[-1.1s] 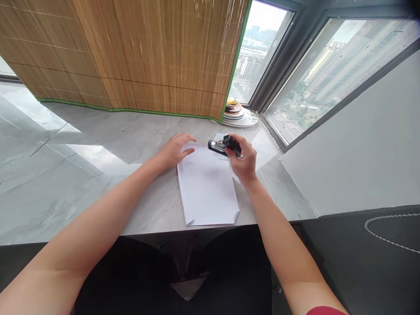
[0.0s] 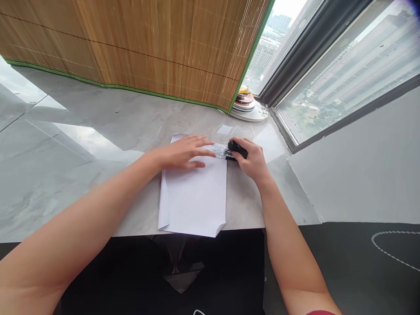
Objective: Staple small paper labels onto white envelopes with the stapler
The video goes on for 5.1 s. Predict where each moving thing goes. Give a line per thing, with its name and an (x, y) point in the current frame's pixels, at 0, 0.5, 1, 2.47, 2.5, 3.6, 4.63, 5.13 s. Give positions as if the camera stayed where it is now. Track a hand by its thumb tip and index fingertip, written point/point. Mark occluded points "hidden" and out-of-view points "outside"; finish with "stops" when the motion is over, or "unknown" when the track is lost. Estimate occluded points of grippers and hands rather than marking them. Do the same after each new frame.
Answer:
black stapler with orange button: (236, 151) (233, 151) (231, 152) (228, 151) (228, 151) (238, 147) (201, 164) (195, 159)
white envelope with stapled label: (194, 190) (205, 193) (203, 194) (203, 194) (203, 194) (203, 194) (203, 194) (197, 193)
left hand: (205, 166)/(212, 160) (214, 177)/(224, 165) (215, 177)/(224, 165) (213, 175)/(225, 164) (213, 175)/(224, 164) (211, 173)/(219, 156) (158, 109)/(155, 123) (156, 110)/(152, 122)
right hand: (234, 153)/(228, 142) (227, 151)/(220, 144) (225, 152)/(217, 146) (225, 154)/(216, 149) (224, 154)/(216, 150) (237, 149)/(237, 143) (257, 156)/(260, 165) (196, 173)/(193, 150)

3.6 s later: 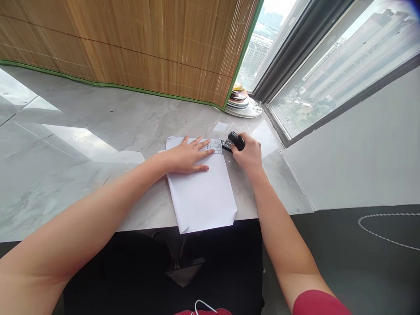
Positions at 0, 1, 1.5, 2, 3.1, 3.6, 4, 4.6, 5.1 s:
black stapler with orange button: (234, 143) (198, 160) (192, 155) (245, 162) (246, 162) (246, 162) (221, 155) (118, 151) (113, 152)
white envelope with stapled label: (201, 188) (201, 188) (195, 187) (246, 189) (243, 181) (246, 183) (219, 176) (114, 181) (111, 181)
left hand: (209, 168)/(215, 152) (153, 106)/(151, 120) stops
right hand: (232, 144)/(233, 139) (252, 151)/(255, 159) (193, 168)/(189, 146) (246, 171)/(245, 153) (266, 159)/(268, 167) (252, 151)/(250, 146) (223, 145)/(219, 135) (119, 134)/(125, 120) (199, 135)/(203, 146)

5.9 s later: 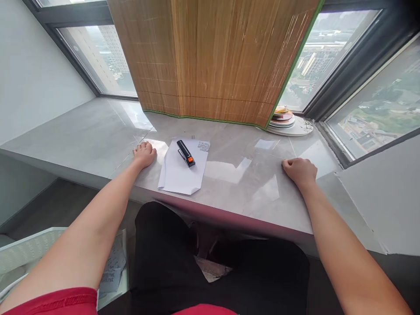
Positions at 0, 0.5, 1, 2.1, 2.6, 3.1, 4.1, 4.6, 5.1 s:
black stapler with orange button: (186, 153) (186, 153) (186, 153) (186, 153) (186, 153) (186, 153) (186, 153) (193, 153) (228, 157)
white envelope with stapled label: (184, 168) (184, 168) (184, 168) (184, 168) (184, 168) (184, 168) (184, 168) (188, 174) (221, 185)
right hand: (286, 160)/(286, 165) (289, 157)/(295, 164) (290, 158)/(294, 161) (285, 160)/(289, 163) (285, 164)/(287, 165) (283, 161)/(286, 163) (233, 161)/(233, 167) (198, 161)/(199, 157) (231, 167)/(234, 161)

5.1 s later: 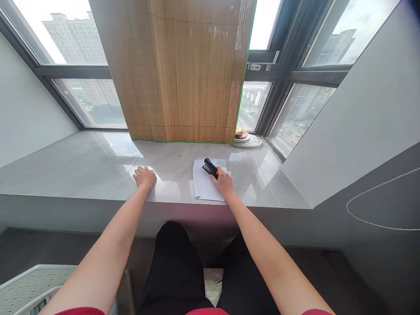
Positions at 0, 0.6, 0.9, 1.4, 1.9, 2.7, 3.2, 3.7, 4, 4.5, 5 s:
black stapler with orange button: (210, 168) (211, 172) (212, 174) (212, 173) (212, 175) (202, 179) (211, 169) stops
strip of metal staples: hidden hidden hidden hidden hidden hidden hidden (189, 180) (200, 176) (222, 168) (232, 161)
left hand: (149, 171)/(148, 171) (198, 182)/(199, 176) (198, 182)/(199, 176) (198, 182)/(198, 176) (198, 182)/(197, 174) (188, 173)/(192, 169) (183, 171)/(181, 178) (182, 171)/(190, 169) (186, 168)/(199, 167) (186, 174)/(187, 169) (181, 178)/(177, 173)
right hand: (214, 175)/(215, 170) (219, 177)/(216, 170) (220, 179)/(217, 172) (222, 178)/(220, 173) (222, 179)/(221, 173) (210, 183)/(201, 182) (215, 173)/(213, 167) (205, 172)/(205, 171) (194, 182)/(195, 183) (222, 172)/(222, 175) (242, 155)/(239, 155)

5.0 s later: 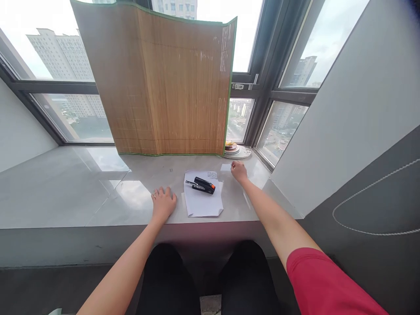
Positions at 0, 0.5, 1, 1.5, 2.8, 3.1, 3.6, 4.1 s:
strip of metal staples: (224, 174) (230, 167) stops
left hand: (172, 195)/(168, 189) (172, 194)/(168, 190) (172, 194)/(168, 189) (169, 182)/(167, 178) (173, 185)/(177, 184) (177, 184)/(181, 183) (185, 182)/(188, 179) (193, 188)/(195, 187)
right hand: (233, 167)/(230, 167) (230, 168)/(232, 166) (228, 176)/(239, 176) (226, 183)/(236, 180) (224, 181)/(234, 181) (214, 177)/(221, 182) (205, 190)/(202, 183) (207, 190)/(204, 185)

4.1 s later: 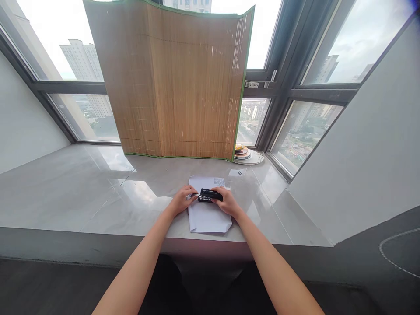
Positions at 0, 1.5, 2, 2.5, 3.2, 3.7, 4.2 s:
black stapler with orange button: (210, 195) (208, 202) (207, 202) (231, 179) (237, 179) stops
white envelope with stapled label: (209, 210) (209, 210) (209, 210) (209, 210) (210, 204) stops
left hand: (197, 195)/(199, 195) (200, 205)/(200, 192) (199, 202)/(197, 192) (192, 187)/(193, 190) (207, 177)/(209, 175) (207, 175)/(209, 178) (210, 177)/(212, 178)
right hand: (213, 199)/(209, 193) (210, 206)/(206, 199) (209, 206)/(206, 198) (231, 181)/(232, 176) (238, 180)/(237, 176) (238, 183)/(237, 178) (236, 183)/(233, 179)

